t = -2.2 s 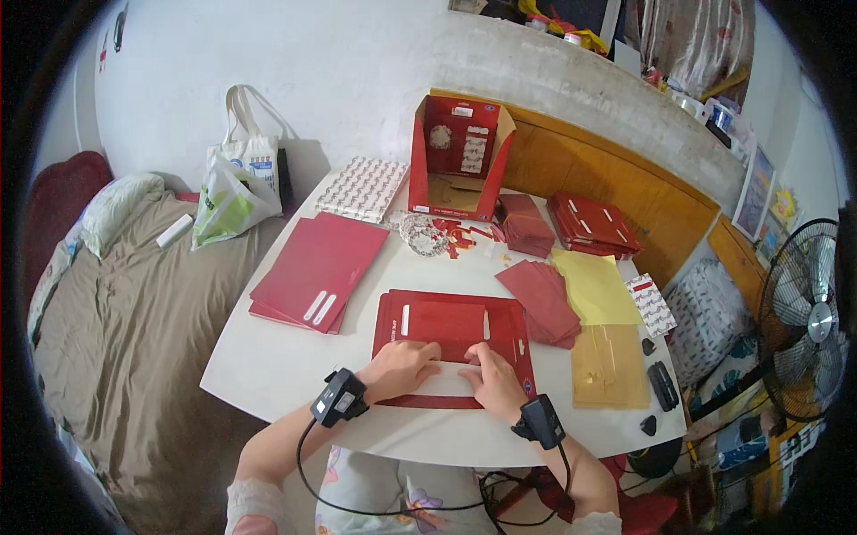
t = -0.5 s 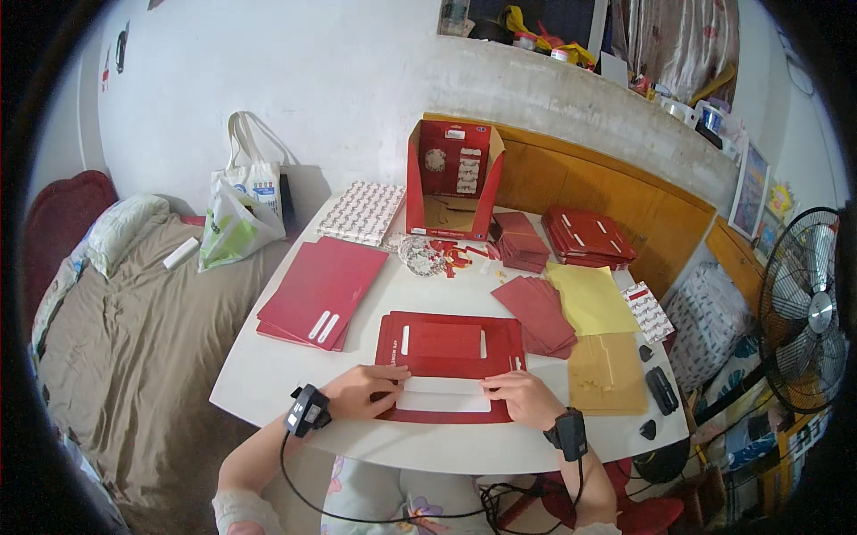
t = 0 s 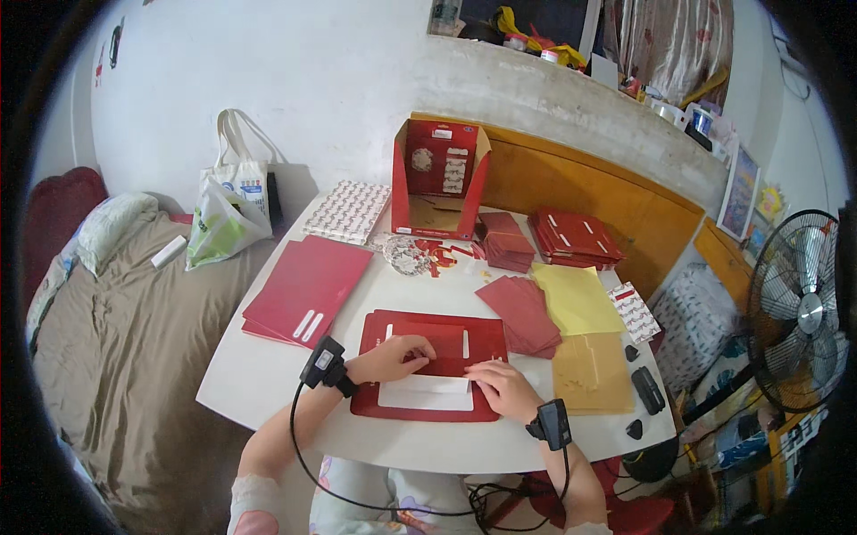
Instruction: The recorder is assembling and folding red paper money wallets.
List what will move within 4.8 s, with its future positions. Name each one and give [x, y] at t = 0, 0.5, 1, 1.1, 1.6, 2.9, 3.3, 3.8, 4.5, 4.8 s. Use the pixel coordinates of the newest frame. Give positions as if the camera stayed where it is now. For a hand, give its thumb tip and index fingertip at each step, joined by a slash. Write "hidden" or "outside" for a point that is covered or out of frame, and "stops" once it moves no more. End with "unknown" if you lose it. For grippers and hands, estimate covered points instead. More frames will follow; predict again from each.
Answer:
left hand: [424, 361]/[429, 357] [431, 410]/[430, 348] [439, 403]/[433, 346] [438, 402]/[432, 347] [439, 401]/[433, 346] [450, 396]/[447, 351] [449, 394]/[437, 366] [446, 391]/[435, 365] [415, 382]/[428, 350] [418, 379]/[429, 351]
right hand: [481, 381]/[471, 376] [483, 397]/[460, 401] [487, 368]/[493, 339] [485, 367]/[492, 341] [506, 351]/[503, 338] [480, 376]/[470, 359] [473, 371]/[465, 359] [459, 388]/[460, 359] [468, 383]/[465, 370] [467, 380]/[467, 375]

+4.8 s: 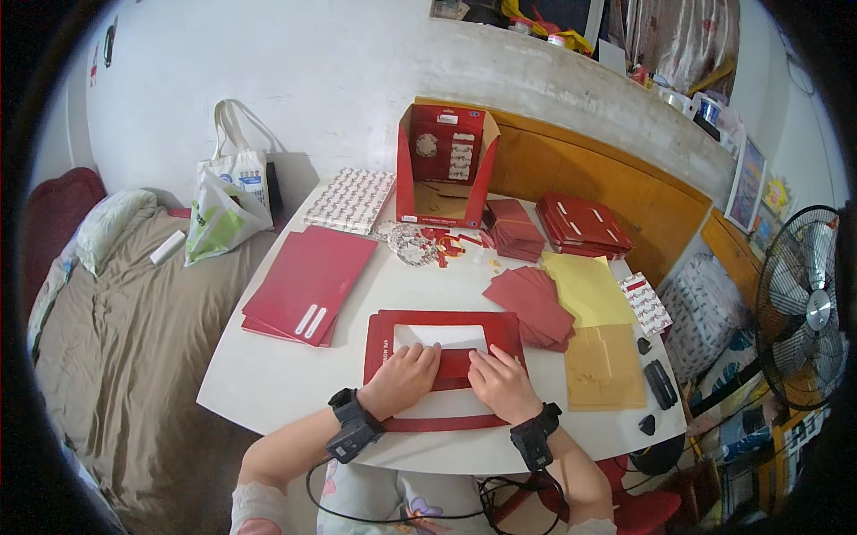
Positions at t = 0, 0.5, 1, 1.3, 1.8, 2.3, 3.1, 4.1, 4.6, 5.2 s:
left hand: [425, 374]/[436, 345] [434, 382]/[437, 354] [439, 384]/[438, 367] [440, 383]/[440, 363] [436, 364]/[432, 363] [415, 363]/[414, 363] [407, 359]/[410, 356] [432, 373]/[430, 355] [426, 379]/[430, 367] [427, 382]/[438, 370]
right hand: [477, 375]/[477, 370] [467, 371]/[463, 361] [457, 361]/[456, 359] [457, 360]/[458, 357] [452, 361]/[456, 363] [468, 362]/[463, 364] [483, 352]/[474, 351] [481, 347]/[477, 344] [455, 373]/[457, 365] [451, 368]/[451, 365]

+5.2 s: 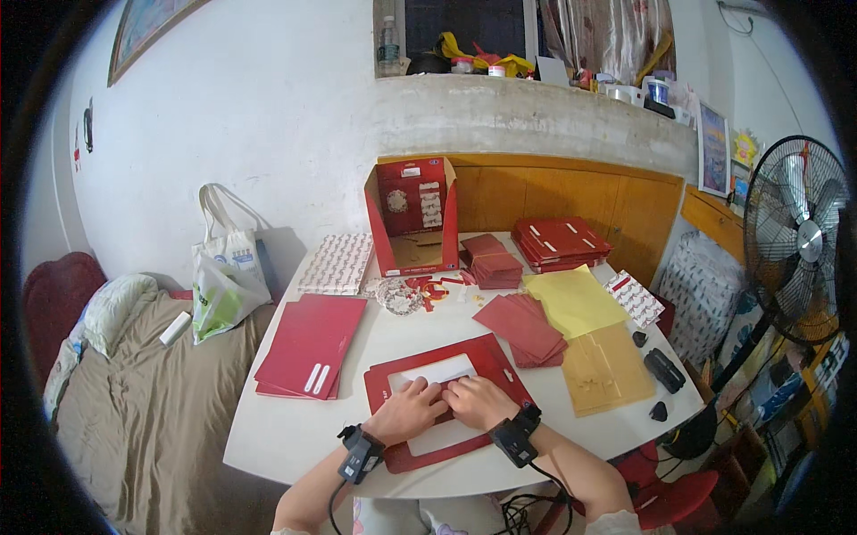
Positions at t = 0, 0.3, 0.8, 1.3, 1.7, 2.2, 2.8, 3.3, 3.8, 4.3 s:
left hand: [433, 417]/[441, 404] [434, 415]/[440, 404] [417, 415]/[419, 405] [407, 407]/[406, 400] [410, 405]/[409, 399] [405, 407]/[404, 400] [405, 405]/[399, 400] [408, 404]/[411, 384] [426, 415]/[437, 388] [431, 411]/[433, 394]
right hand: [454, 401]/[453, 398] [455, 401]/[454, 398] [470, 393]/[472, 391] [475, 395]/[474, 392] [482, 394]/[482, 389] [479, 391]/[480, 389] [475, 396]/[477, 393] [477, 398]/[478, 393] [457, 411]/[448, 387] [460, 407]/[449, 390]

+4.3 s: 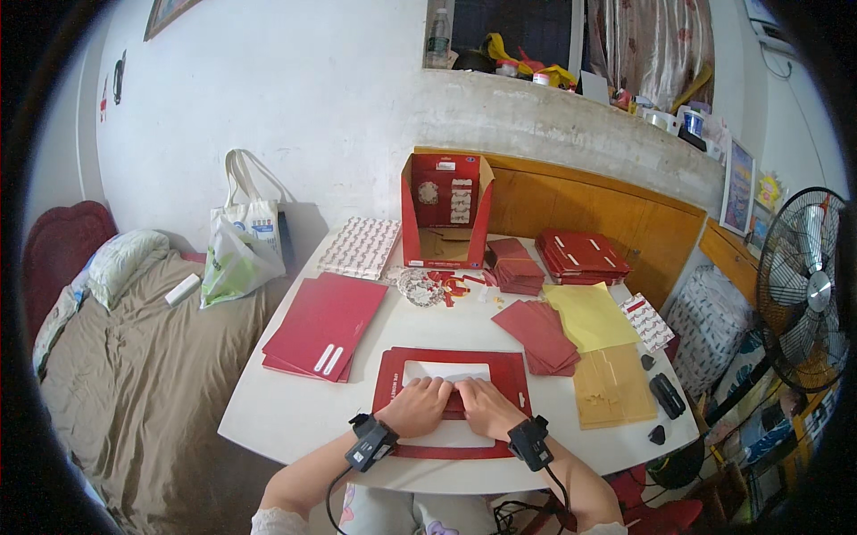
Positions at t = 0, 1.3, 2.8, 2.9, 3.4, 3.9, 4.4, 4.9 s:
red money wallet card with fold-out flaps: [450, 403] [453, 403] [463, 333] [472, 331] [455, 355] [457, 357] [460, 357] [451, 349]
left hand: [438, 407]/[443, 390] [455, 407]/[444, 362] [448, 329]/[458, 304] [452, 334]/[469, 310] [474, 379]/[496, 357] [474, 383]/[498, 356] [477, 384]/[495, 361] [468, 374]/[480, 352]
right hand: [467, 406]/[459, 388] [496, 368]/[509, 351] [508, 366]/[505, 350] [505, 368]/[503, 357] [487, 390]/[483, 372] [492, 394]/[483, 376] [502, 398]/[486, 377] [496, 382]/[494, 370]

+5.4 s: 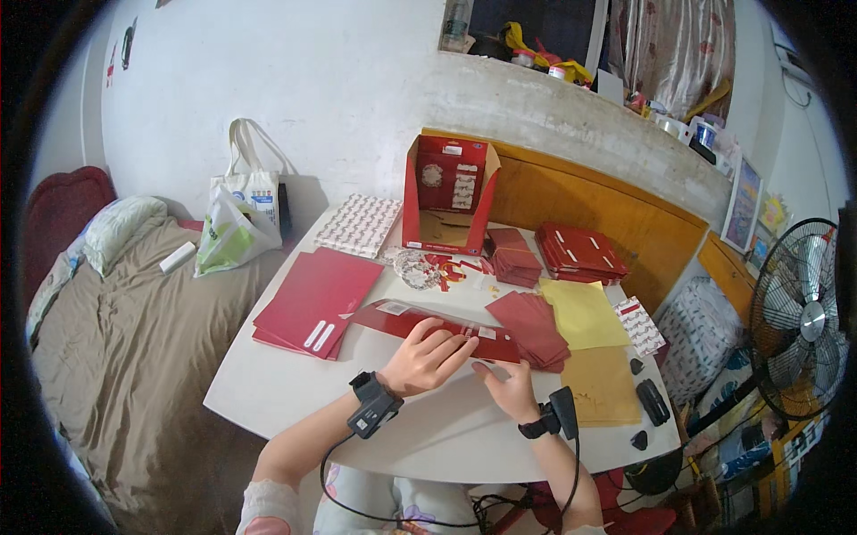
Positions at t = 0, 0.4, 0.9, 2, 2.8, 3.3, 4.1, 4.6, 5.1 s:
left hand: [455, 357]/[473, 338] [454, 360]/[468, 350] [455, 366]/[469, 355] [455, 366]/[464, 357] [407, 326]/[390, 310] [383, 309]/[370, 303] [387, 341]/[402, 340] [394, 365]/[413, 352] [391, 389]/[415, 354]
right hand: [474, 367]/[475, 352] [474, 360]/[476, 345] [479, 368]/[478, 358] [495, 366]/[494, 357] [509, 348]/[514, 338] [516, 344]/[521, 333] [522, 345]/[524, 333] [509, 351]/[511, 340] [512, 351]/[513, 340]

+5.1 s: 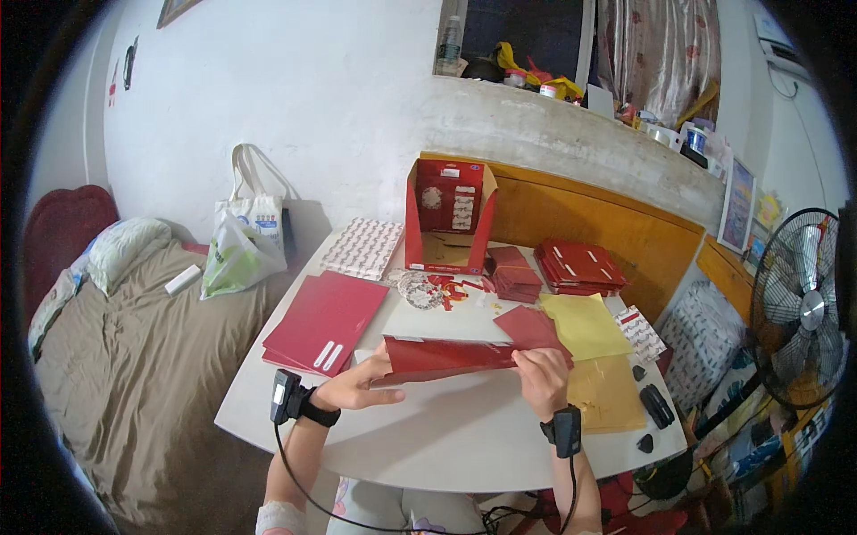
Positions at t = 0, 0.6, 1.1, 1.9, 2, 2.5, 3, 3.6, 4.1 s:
red money wallet card with fold-out flaps: [453, 358] [461, 365] [472, 371] [469, 360] [471, 360] [470, 361] [470, 365] [477, 363] [473, 358]
right hand: [515, 364]/[516, 353] [510, 366]/[507, 353] [489, 380]/[480, 367] [456, 388]/[446, 374] [456, 389]/[449, 374] [453, 392]/[448, 380] [455, 394]/[449, 387] [459, 392]/[457, 387] [467, 383]/[462, 370]

